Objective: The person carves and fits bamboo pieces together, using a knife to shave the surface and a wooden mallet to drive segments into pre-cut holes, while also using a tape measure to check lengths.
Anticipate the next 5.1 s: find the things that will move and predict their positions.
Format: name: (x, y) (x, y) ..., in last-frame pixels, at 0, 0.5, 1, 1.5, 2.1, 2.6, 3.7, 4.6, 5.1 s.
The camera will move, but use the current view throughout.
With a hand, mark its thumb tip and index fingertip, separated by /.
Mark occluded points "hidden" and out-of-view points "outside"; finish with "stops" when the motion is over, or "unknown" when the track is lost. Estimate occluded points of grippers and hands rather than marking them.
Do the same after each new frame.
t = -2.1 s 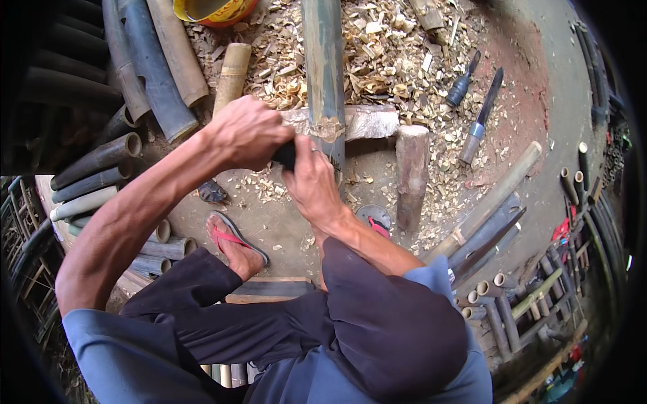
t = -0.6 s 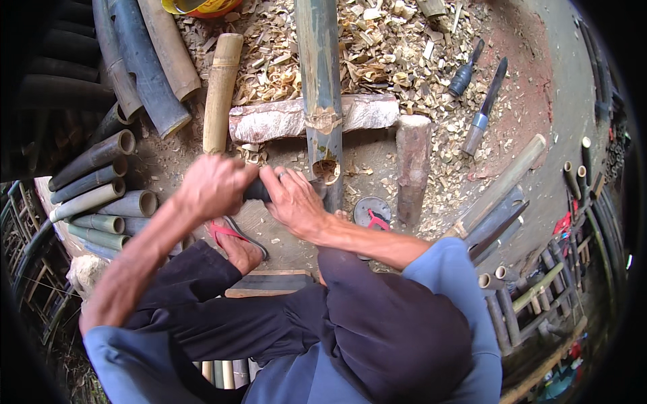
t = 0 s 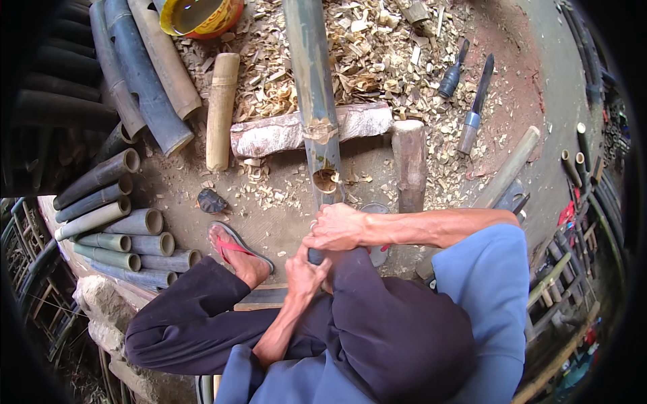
hooked carving knife with black wrapped handle: (316, 252) (264, 193) (267, 228) (269, 182) (320, 252) (266, 188) (303, 250) (316, 190) (377, 189)
left hand: (327, 257)/(313, 246) (243, 202)/(243, 189) (269, 241)/(263, 216) (249, 183)/(254, 175) (329, 257)/(317, 242) (246, 195)/(246, 183) (311, 253)/(301, 242) (332, 229)/(311, 207) (361, 182)/(382, 169)
right hand: (321, 240)/(321, 234) (278, 194)/(268, 181) (283, 214)/(270, 212) (283, 187)/(272, 169) (322, 239)/(320, 234) (279, 191)/(273, 178) (308, 236)/(309, 231) (330, 214)/(339, 157) (395, 181)/(359, 175)

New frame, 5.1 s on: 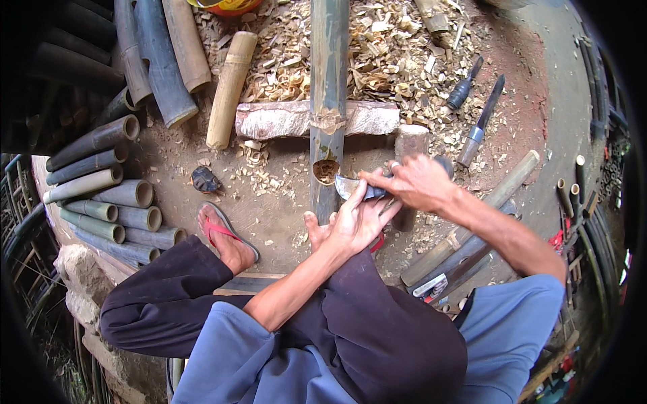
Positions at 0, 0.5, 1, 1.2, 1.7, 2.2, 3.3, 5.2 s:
hooked carving knife with black wrapped handle: (376, 189) (376, 193) (328, 211) (347, 183) (260, 176) (275, 241) (302, 143) (480, 167)
short tan bamboo tube: (229, 90) (229, 90) (229, 90) (229, 90) (229, 90) (229, 90) (229, 90) (343, 126)
left hand: (361, 179)/(382, 170) (361, 180)/(375, 184) (338, 212)/(331, 212) (349, 242)/(343, 198) (238, 173)/(244, 154) (280, 252)/(276, 226) (266, 132)/(276, 124) (347, 214)/(347, 170)
right hand: (395, 183)/(360, 173) (384, 200)/(361, 185) (328, 223)/(329, 197) (342, 196)/(343, 164) (267, 189)/(265, 159) (290, 227)/(280, 223) (296, 160)/(307, 124) (327, 173)/(337, 149)

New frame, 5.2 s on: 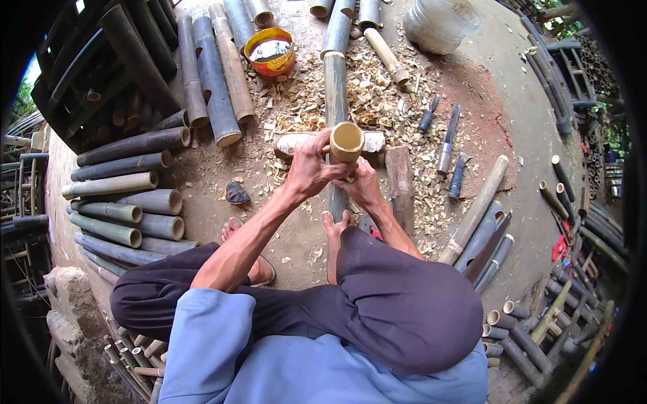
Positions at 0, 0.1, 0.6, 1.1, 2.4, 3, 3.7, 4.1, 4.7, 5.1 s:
short tan bamboo tube: (346, 144) (355, 168) (350, 168) (348, 184) (315, 127) (335, 116) (327, 118) (328, 118) (316, 122) (313, 123)
long-bladed machete: (449, 139) (449, 139) (449, 139) (449, 139) (449, 138) (391, 142) (373, 131) (374, 128) (406, 121) (401, 125)
left hand: (355, 173)/(352, 140) (358, 186)/(356, 152) (343, 197)/(325, 152) (359, 190)/(354, 169) (302, 93)/(311, 94) (341, 88)/(332, 83) (335, 80)/(329, 82) (336, 84)/(328, 85) (320, 83)/(318, 88) (320, 86)/(313, 84)
right hand: (338, 178)/(344, 159) (357, 166)/(358, 151) (361, 127)/(349, 110) (348, 149)/(340, 170) (435, 158)/(451, 147) (374, 182)/(386, 178) (353, 169)/(366, 166) (353, 167)/(365, 167) (367, 161)/(379, 161) (363, 162)/(373, 165)

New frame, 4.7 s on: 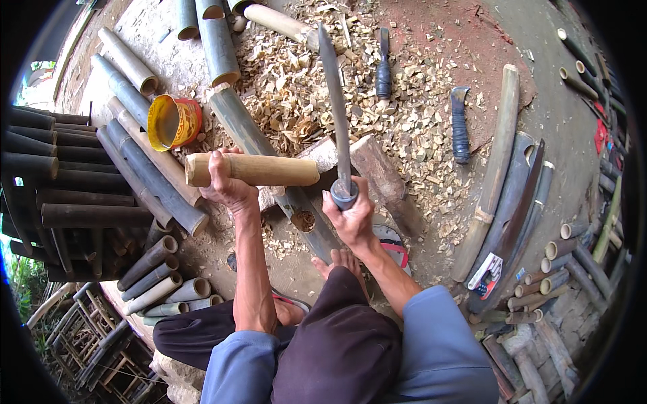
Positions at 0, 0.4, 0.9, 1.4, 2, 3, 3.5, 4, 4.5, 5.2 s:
long-bladed machete: (341, 126) (340, 128) (312, 151) (313, 155) (334, 123) (321, 134) (318, 141) (340, 116) (315, 146) (321, 124)
left hand: (213, 154)/(220, 152) (216, 156)/(214, 148) (220, 160)/(219, 144) (202, 150)/(212, 147) (209, 154)/(216, 152) (210, 160)/(206, 148) (202, 151)/(204, 150) (203, 154)/(206, 150) (211, 151)/(208, 144) (198, 155)/(201, 150)

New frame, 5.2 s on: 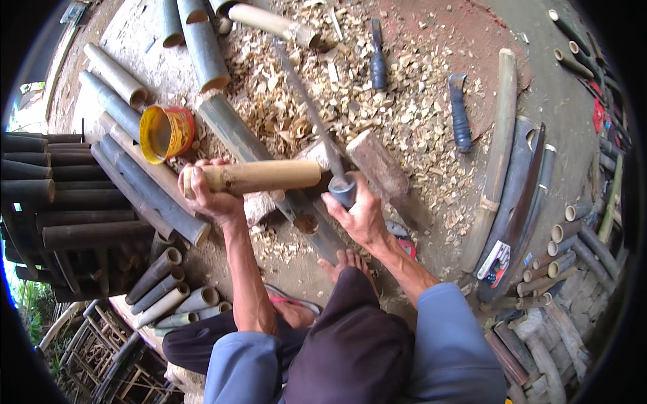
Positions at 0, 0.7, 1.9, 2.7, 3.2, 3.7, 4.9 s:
short tan bamboo tube: (253, 177) (254, 174) (258, 170) (263, 177) (263, 182) (262, 185) (264, 191)
long-bladed machete: (318, 126) (320, 152) (319, 146) (323, 142) (319, 140) (341, 121) (331, 132)
left hand: (194, 169)/(197, 163) (184, 171)/(181, 164) (189, 168)/(179, 161) (197, 173)/(193, 171) (201, 179)/(193, 166) (207, 191)/(195, 171) (203, 206)/(194, 192)

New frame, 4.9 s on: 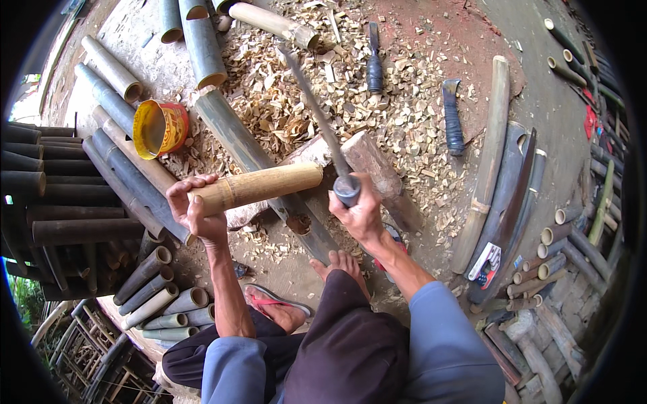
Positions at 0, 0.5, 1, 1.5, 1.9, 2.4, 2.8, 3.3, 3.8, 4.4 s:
short tan bamboo tube: (257, 187) (259, 185) (230, 189) (249, 208) (377, 226) (441, 181) (421, 183) (415, 175) (421, 176) (429, 182)
long gray-green bamboo pole with a hole: (284, 204) (284, 204) (284, 204) (284, 204) (284, 204) (276, 173) (90, 181) (68, 210) (86, 199) (138, 204)
long-bladed machete: (326, 129) (330, 172) (427, 77) (413, 81) stops
left hand: (195, 200)/(185, 185) (199, 191)/(190, 179) (166, 222)/(172, 217) (172, 164)/(178, 148) (276, 216)/(272, 206) (337, 226)/(327, 214) (226, 232)/(191, 208) (172, 239)/(145, 218) (169, 236)/(155, 224) (207, 200)/(193, 192)
right hand: (331, 196)/(346, 183) (332, 198)/(345, 188) (421, 101)/(440, 89) (295, 260)/(289, 197) (364, 266)/(378, 238) (380, 238)/(377, 225) (373, 236)/(368, 224) (378, 232)/(369, 219) (373, 231)/(374, 214) (376, 216)/(386, 205)

